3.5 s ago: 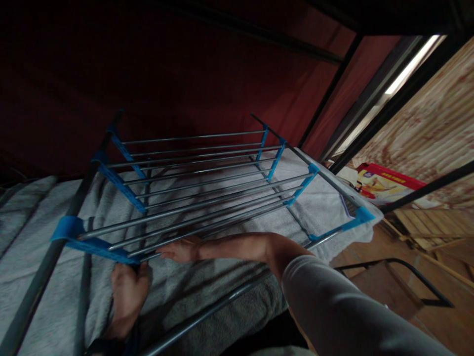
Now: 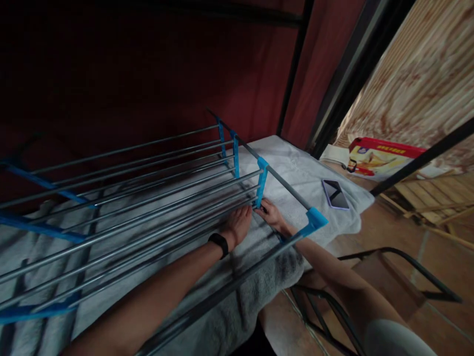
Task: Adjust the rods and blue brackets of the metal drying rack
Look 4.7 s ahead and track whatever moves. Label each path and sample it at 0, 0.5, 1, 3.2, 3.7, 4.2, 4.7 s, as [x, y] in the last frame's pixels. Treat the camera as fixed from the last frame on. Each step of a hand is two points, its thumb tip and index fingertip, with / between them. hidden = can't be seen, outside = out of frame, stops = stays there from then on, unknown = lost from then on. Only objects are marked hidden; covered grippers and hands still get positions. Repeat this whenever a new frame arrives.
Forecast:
metal drying rack with blue brackets: [164, 211] [171, 209] [171, 208] [195, 210] [191, 210] [199, 213] [197, 217]
left hand: [244, 220]/[252, 209] [246, 213]/[253, 208] [247, 213]/[256, 207] [33, 350]/[36, 325] unknown
right hand: [256, 210]/[257, 210] [255, 209]/[257, 211] [255, 209]/[257, 211] [135, 326]/[134, 320] [114, 296]/[110, 294] unknown

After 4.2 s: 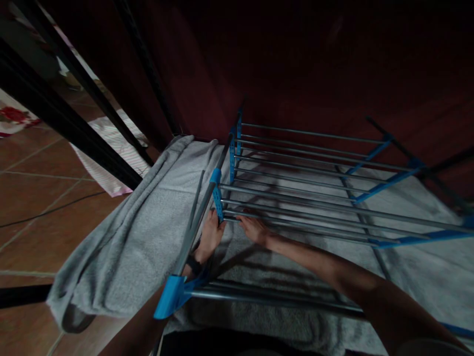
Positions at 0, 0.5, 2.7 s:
metal drying rack with blue brackets: [304, 205] [300, 207] [289, 196]

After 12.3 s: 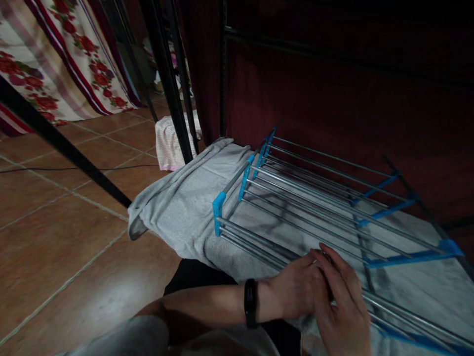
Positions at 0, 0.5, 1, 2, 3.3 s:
left hand: [325, 291]/[331, 284] [209, 213]/[208, 200] [208, 198]/[226, 209] [222, 213]/[224, 208] [230, 213]/[226, 212]
right hand: [318, 280]/[315, 254] [295, 263]/[291, 248] [301, 262]/[295, 248] [305, 260]/[295, 246] [302, 256]/[294, 243]

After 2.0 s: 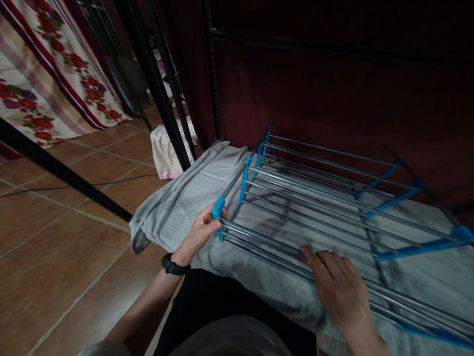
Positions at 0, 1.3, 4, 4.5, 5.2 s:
metal drying rack with blue brackets: [322, 213] [320, 214] [308, 210] [306, 212] [310, 214]
left hand: [223, 221]/[225, 214] [231, 219]/[227, 218] [227, 206]/[226, 202] [228, 209]/[225, 201] [230, 230]/[225, 205]

